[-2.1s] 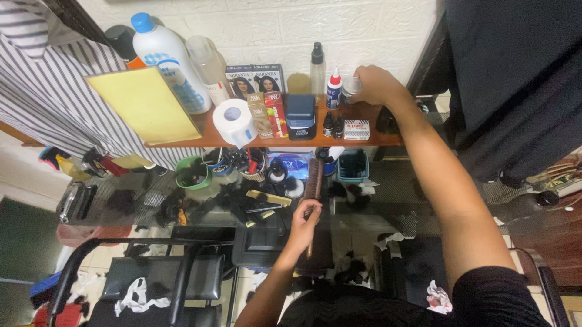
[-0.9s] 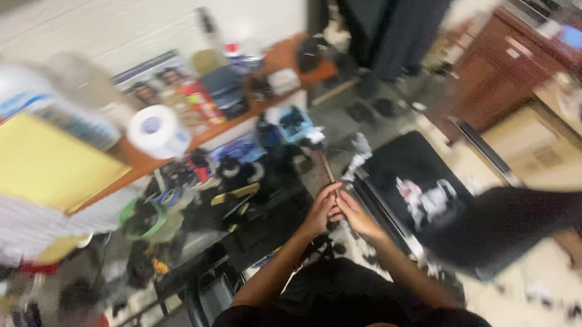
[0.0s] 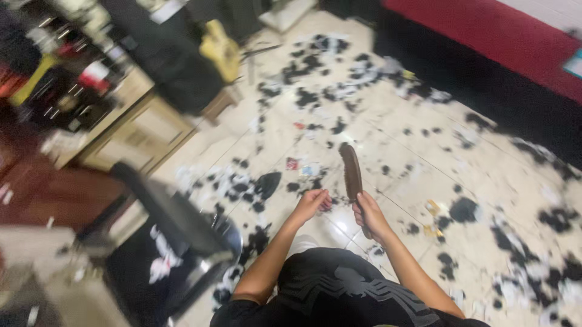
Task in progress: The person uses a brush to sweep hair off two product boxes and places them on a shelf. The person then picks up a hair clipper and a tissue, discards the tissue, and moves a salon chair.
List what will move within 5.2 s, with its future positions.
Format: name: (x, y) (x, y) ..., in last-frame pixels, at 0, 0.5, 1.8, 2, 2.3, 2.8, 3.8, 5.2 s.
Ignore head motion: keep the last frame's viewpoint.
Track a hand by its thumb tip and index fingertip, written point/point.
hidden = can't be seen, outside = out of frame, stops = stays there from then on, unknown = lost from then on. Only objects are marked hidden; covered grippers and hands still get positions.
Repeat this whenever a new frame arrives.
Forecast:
long wooden hand brush: (354, 183) (405, 125) outside outside outside outside outside (570, 41)
small round dark brush: hidden hidden (576, 26) (576, 26) (576, 26) (576, 26) outside outside
left hand: (326, 192)/(329, 201) (374, 130)/(377, 135) (481, 6)/(481, 12) outside/(505, 1) outside (571, 19)/(564, 25) outside outside
right hand: (359, 195)/(355, 200) (407, 133)/(403, 138) outside (555, 3)/(546, 9) outside outside outside (548, 31)/(553, 43)

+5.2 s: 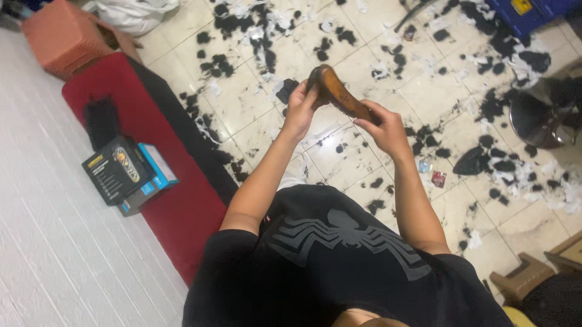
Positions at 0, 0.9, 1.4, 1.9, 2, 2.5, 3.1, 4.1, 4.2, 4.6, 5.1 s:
long wooden hand brush: (345, 97) (427, 3) outside outside outside outside outside outside outside outside outside
small round dark brush: (316, 84) (372, 0) outside outside outside outside outside outside outside outside outside
left hand: (316, 83)/(321, 78) (377, 8)/(386, 8) outside outside outside outside outside outside outside outside outside
right hand: (357, 119)/(364, 101) (429, 29)/(442, 10) outside outside outside outside outside outside outside outside outside

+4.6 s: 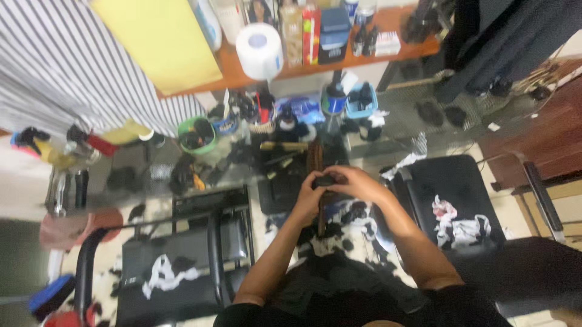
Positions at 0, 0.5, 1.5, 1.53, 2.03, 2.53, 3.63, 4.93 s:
long wooden hand brush: (318, 180) (316, 156) (331, 160) (332, 161) (338, 158) (339, 156) (349, 137) (305, 204)
small round dark brush: (324, 182) (366, 116) (385, 8) (385, 8) (379, 24) (379, 20) (380, 4) hidden
left hand: (326, 186)/(326, 179) (321, 159)/(318, 151) (336, 154)/(332, 154) (337, 155)/(334, 155) (342, 153)/(339, 153) (342, 150)/(340, 150) (355, 134)/(353, 132) (310, 203)/(307, 197)
right hand: (330, 190)/(326, 173) (375, 113)/(375, 108) outside (385, 2)/outside (379, 4)/(380, 4) (379, 10)/(377, 10) (390, 8)/outside (326, 181)/(320, 183)

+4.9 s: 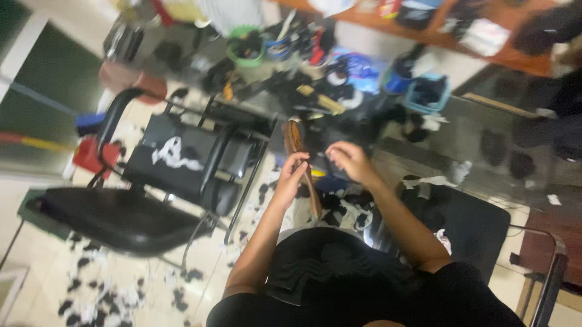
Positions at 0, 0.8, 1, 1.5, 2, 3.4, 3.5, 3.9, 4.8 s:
long wooden hand brush: (301, 162) (205, 210) (202, 206) (171, 216) (151, 305) outside outside outside outside
left hand: (306, 165)/(307, 157) (191, 238)/(195, 230) (191, 230)/(187, 219) (159, 222)/(161, 216) outside/(148, 326) outside outside outside outside
right hand: (332, 152)/(327, 152) (214, 213)/(214, 220) (211, 202)/(214, 213) (190, 216)/(187, 218) (163, 298)/(165, 300) outside outside outside outside

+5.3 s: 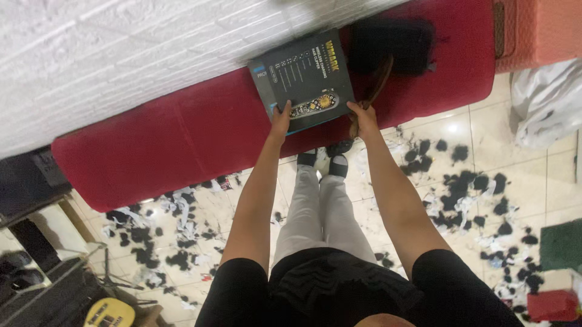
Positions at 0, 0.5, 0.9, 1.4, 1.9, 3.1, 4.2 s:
long wooden hand brush: (373, 93) (431, 119) (569, 162) (560, 256) outside outside outside
dark WMARK hair clipper box: (307, 80) (347, 98) (432, 115) (544, 188) outside outside outside
left hand: (290, 99)/(282, 99) (300, 113)/(311, 109) (366, 139)/(376, 122) (466, 211)/(474, 186) (517, 273)/(523, 243) outside outside
right hand: (348, 100)/(356, 100) (396, 133)/(402, 129) (543, 200)/(529, 196) outside outside outside outside

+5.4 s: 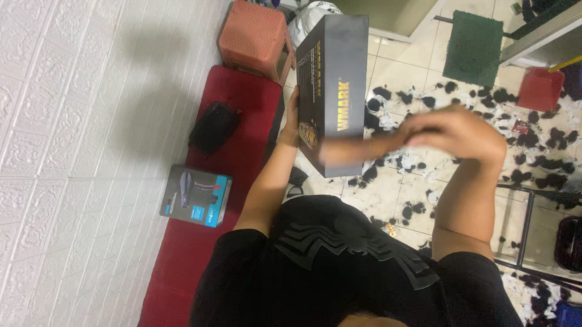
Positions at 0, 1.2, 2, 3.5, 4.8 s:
long wooden hand brush: (373, 147) (376, 116) (409, 19) (410, 152) outside
dark WMARK hair clipper box: (335, 94) (337, 109) (334, 103) (386, 73) (575, 98)
left hand: (297, 87)/(313, 83) (299, 93)/(316, 92) (296, 89)/(314, 88) (372, 93)/(394, 102) (534, 117)/(555, 125)
right hand: (408, 129)/(403, 124) (417, 96)/(411, 91) (427, 54)/(425, 50) (450, 161)/(454, 151) outside

